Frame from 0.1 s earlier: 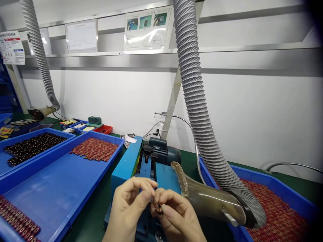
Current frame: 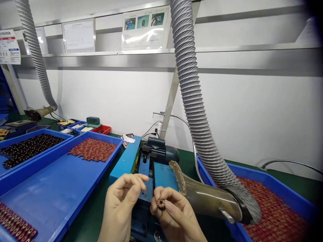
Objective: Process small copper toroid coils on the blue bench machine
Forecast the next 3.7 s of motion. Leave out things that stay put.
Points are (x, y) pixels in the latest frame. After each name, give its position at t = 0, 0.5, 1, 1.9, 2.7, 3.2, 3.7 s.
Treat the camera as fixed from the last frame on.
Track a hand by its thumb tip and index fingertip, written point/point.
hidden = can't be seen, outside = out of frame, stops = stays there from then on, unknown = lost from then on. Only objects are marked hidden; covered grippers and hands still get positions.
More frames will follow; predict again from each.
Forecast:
small copper-wound toroid coil: (160, 204) (160, 205) (154, 203) (164, 201) (156, 206) (153, 210) (154, 210)
left hand: (141, 181)/(143, 195) (159, 197)/(161, 206) (154, 193)/(158, 200) (164, 216)/(169, 202) (139, 184)/(140, 183) (139, 181)/(144, 188) (146, 192)/(151, 202)
right hand: (165, 202)/(162, 200) (163, 206)/(163, 200) (155, 207)/(157, 203) (167, 197)/(162, 190) (159, 202)/(158, 200) (156, 208)/(160, 208) (158, 208)/(157, 205)

